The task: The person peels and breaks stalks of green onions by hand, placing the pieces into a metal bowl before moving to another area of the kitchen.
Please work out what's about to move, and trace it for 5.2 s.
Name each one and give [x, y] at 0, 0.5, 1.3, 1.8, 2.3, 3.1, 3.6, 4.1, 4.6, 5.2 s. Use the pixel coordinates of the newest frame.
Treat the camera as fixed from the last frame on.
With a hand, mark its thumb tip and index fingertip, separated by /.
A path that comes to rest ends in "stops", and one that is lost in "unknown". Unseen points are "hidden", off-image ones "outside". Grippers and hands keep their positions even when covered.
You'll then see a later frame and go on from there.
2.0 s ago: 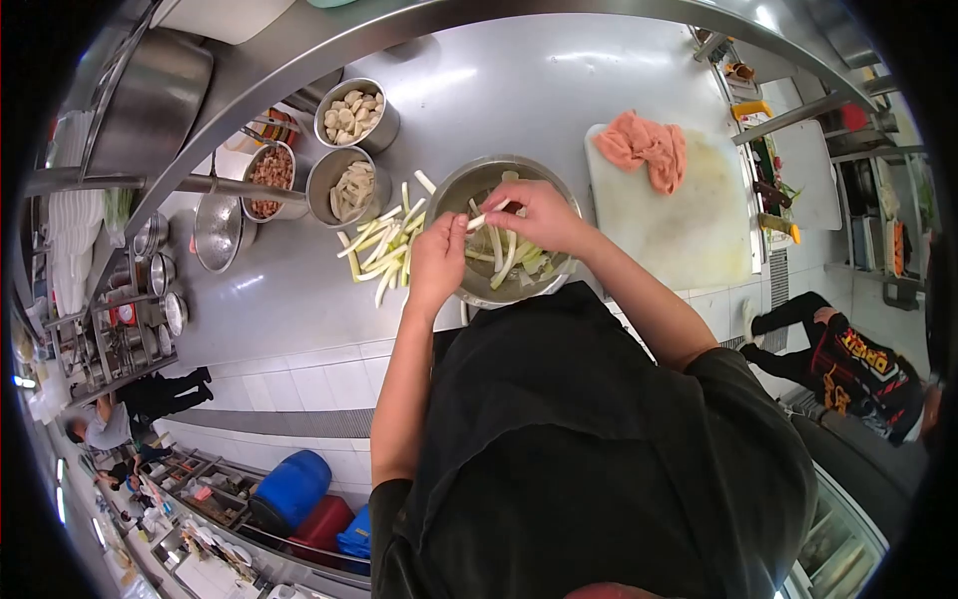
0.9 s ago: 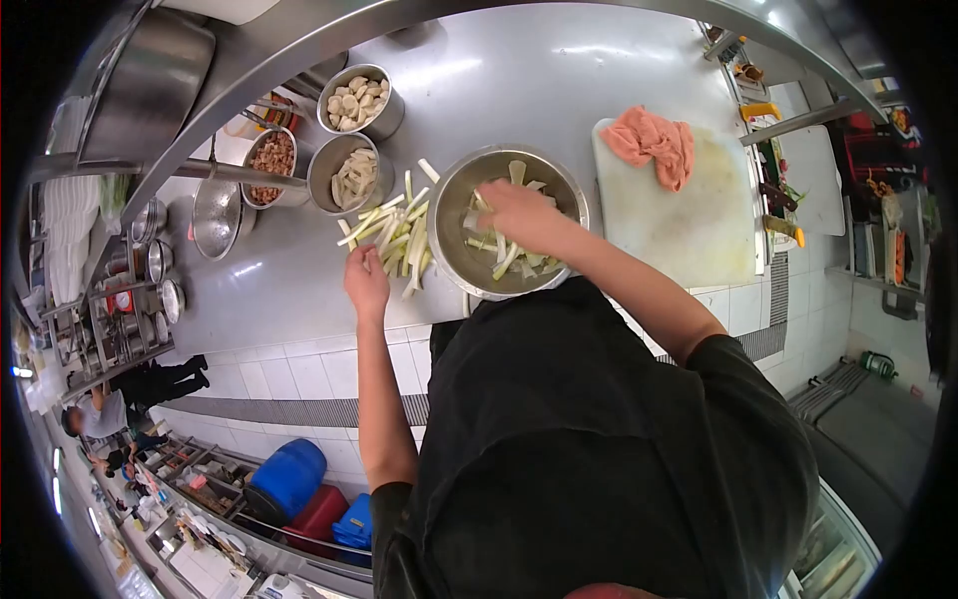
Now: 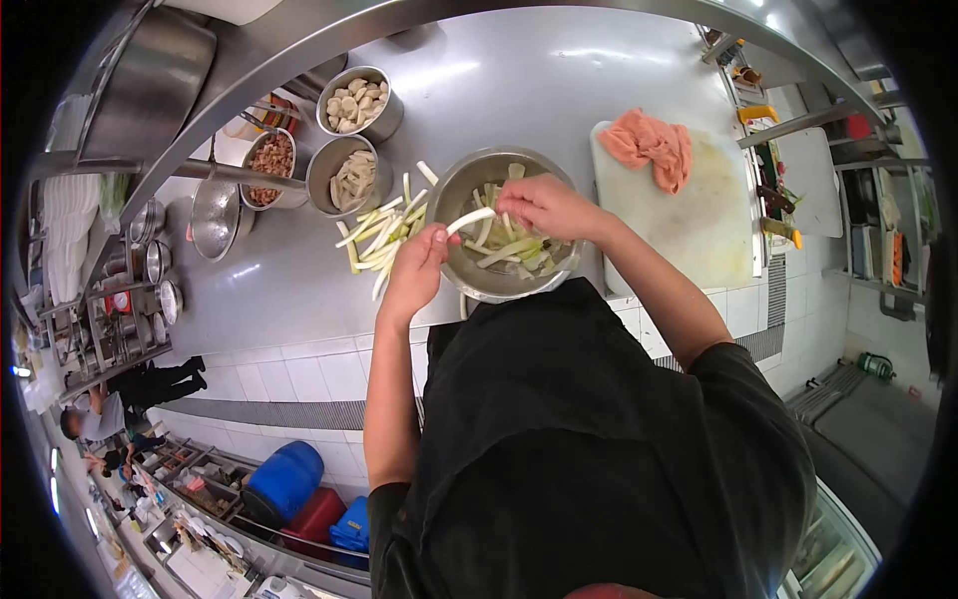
curved white green onion stalk: [470, 219] [451, 228] [386, 230] hidden hidden hidden hidden hidden hidden hidden
thin green onion stalk: hidden hidden hidden [479, 251] [464, 235] [360, 226] hidden hidden hidden hidden
thick yellow-green onion stalk: hidden hidden hidden hidden hidden hidden hidden [492, 203] [472, 222] [485, 219]
left hand: [445, 231]/[455, 240] [433, 230]/[444, 235] [377, 250]/[373, 236] [440, 238]/[450, 218] [466, 230]/[466, 225] [373, 245]/[366, 234] [452, 239]/[450, 215] [492, 249]/[482, 206] [460, 243]/[461, 221] [467, 245]/[466, 232]
right hand: [502, 212]/[503, 213] [462, 224]/[459, 213] [510, 236]/[493, 228] [502, 250]/[497, 245] [477, 242]/[483, 234] [523, 236]/[509, 229] [527, 242]/[527, 235] [488, 221]/[491, 234] [505, 221]/[510, 203] [509, 221]/[507, 214]

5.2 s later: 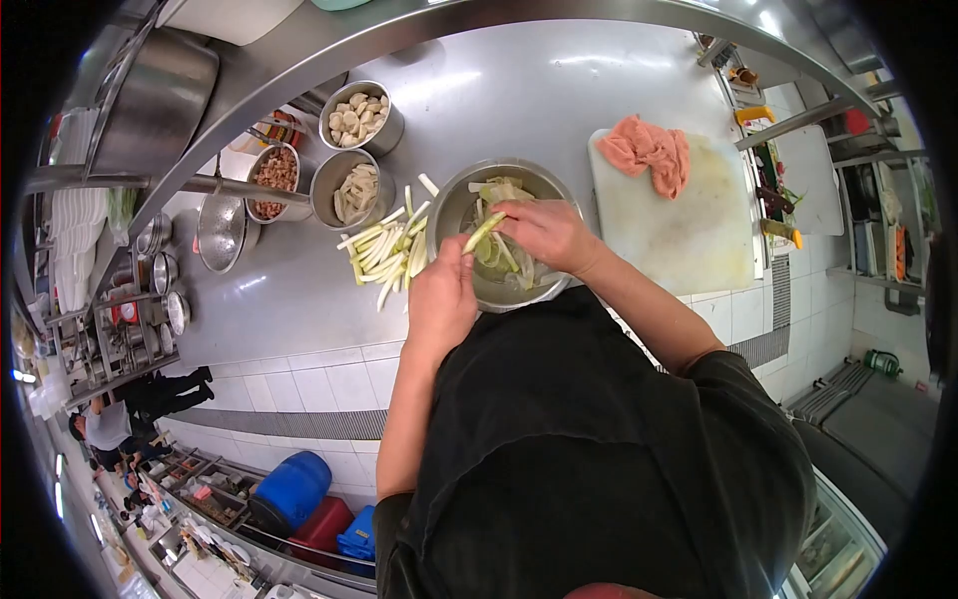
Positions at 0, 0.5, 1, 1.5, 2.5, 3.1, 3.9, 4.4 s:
thick yellow-green onion stalk: [484, 231] [482, 232] [461, 219] [407, 229] [487, 224] [481, 221] [479, 222] hidden
left hand: [467, 256]/[466, 243] [472, 259]/[474, 250] [454, 245]/[457, 233] [406, 240]/[421, 234] [471, 245]/[467, 248] [465, 231]/[462, 242] [463, 248]/[467, 222] [433, 241]/[422, 215]
right hand: [507, 231]/[505, 225] [506, 231]/[502, 224] [488, 226]/[493, 213] [499, 282]/[494, 281] [487, 231]/[477, 212] [492, 235]/[478, 202] [495, 213]/[489, 210] [509, 231]/[504, 225]

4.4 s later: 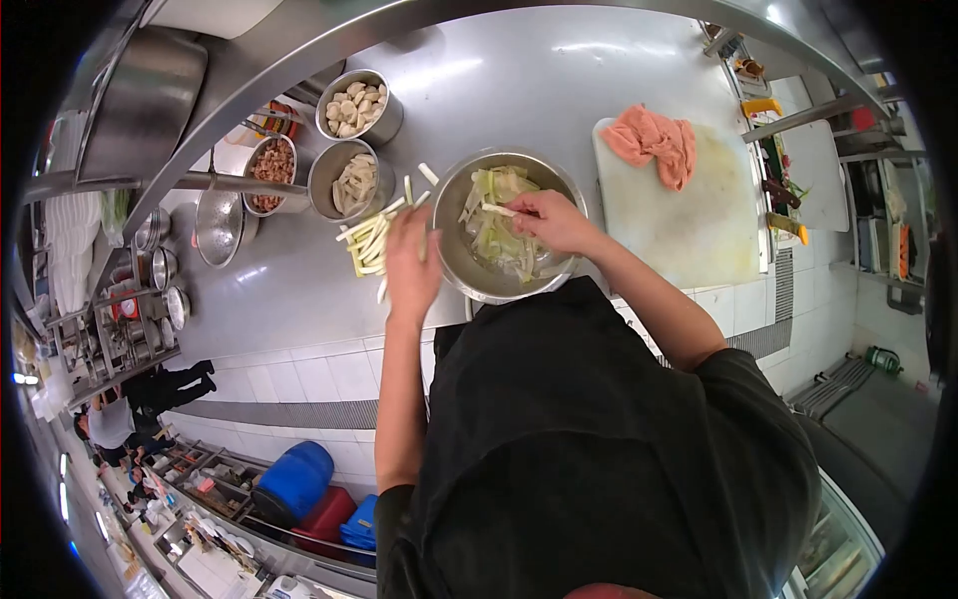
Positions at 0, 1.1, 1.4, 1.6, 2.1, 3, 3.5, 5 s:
green-tipped onion stalk: [500, 210] [517, 196] [484, 230] [455, 220] [428, 227] [465, 221] [468, 235] hidden
pale green onion stalk: hidden hidden hidden hidden hidden hidden [494, 232] [480, 219]
left hand: [433, 233]/[422, 207] [483, 234]/[473, 198] [469, 238]/[465, 231] [461, 227]/[456, 230] [445, 221]/[461, 224] [472, 235]/[481, 232] [472, 248]/[473, 228] [469, 212]/[471, 206]
right hand: [511, 222]/[506, 216] [539, 191]/[540, 195] [522, 219]/[517, 221] [529, 227]/[521, 224] [522, 224]/[521, 219] [493, 233]/[482, 219] [521, 194]/[519, 191] [497, 225]/[493, 211]

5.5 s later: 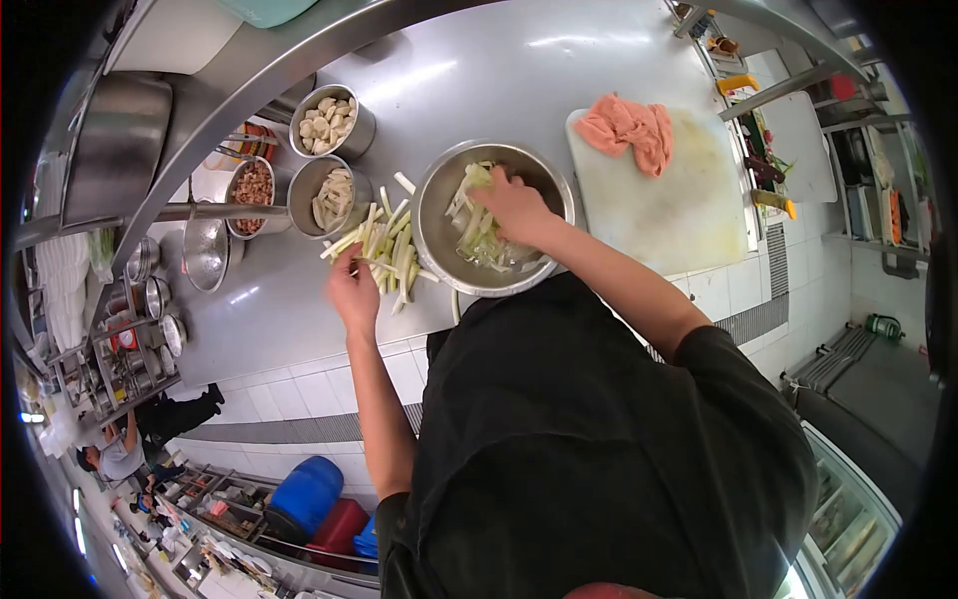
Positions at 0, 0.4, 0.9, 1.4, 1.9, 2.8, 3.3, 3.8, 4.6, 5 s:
thick white green onion stalk: hidden hidden hidden [460, 199] [452, 221] [425, 219] [428, 214] [444, 219] [433, 236] [379, 252]
bunch of green onion peels: [482, 219] [470, 203] [487, 212] [476, 201] [476, 201] [476, 201] [476, 201] [476, 201] [476, 201] [462, 207]
left hand: [363, 261]/[359, 245] [387, 259]/[382, 237] [426, 245]/[421, 225] [461, 229]/[445, 203] [449, 227]/[446, 218] [419, 222]/[409, 205] [421, 211]/[414, 204] [440, 205]/[433, 188] [432, 233]/[422, 221] [391, 264]/[372, 244]
right hand: [503, 211]/[484, 190] [504, 184]/[488, 169] [467, 214]/[467, 207] [470, 183]/[477, 185] [485, 229]/[468, 211] [458, 224]/[457, 213] [460, 204]/[464, 196] [474, 174]/[478, 163] [464, 209]/[466, 206] [478, 225]/[460, 204]

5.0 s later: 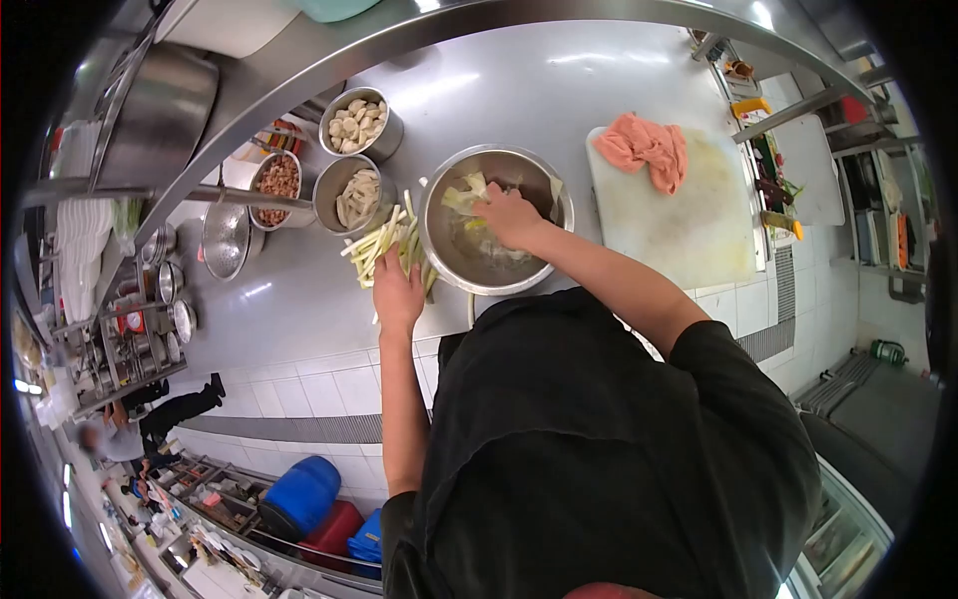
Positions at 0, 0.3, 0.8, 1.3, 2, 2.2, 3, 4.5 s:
large metal bowl: [495, 219] [495, 219] [495, 219] [495, 219] [495, 219] [495, 219] [504, 215] [676, 255]
bunch of green onion peels: [486, 213] [503, 200] [507, 227] [504, 261] [524, 274] [539, 248] hidden hidden
left hand: [413, 265]/[395, 243] [417, 305]/[404, 289] [452, 298]/[444, 279] [494, 264]/[498, 241] [483, 253]/[482, 207] [500, 274]/[473, 214] [516, 268]/[513, 257] [631, 298]/[619, 271]
right hand: [498, 233]/[482, 211] [506, 204]/[491, 184] [492, 189]/[483, 172] [496, 199]/[498, 176] [489, 215]/[493, 188] [511, 205]/[521, 174] [811, 186]/[815, 172] [692, 318]/[697, 302]

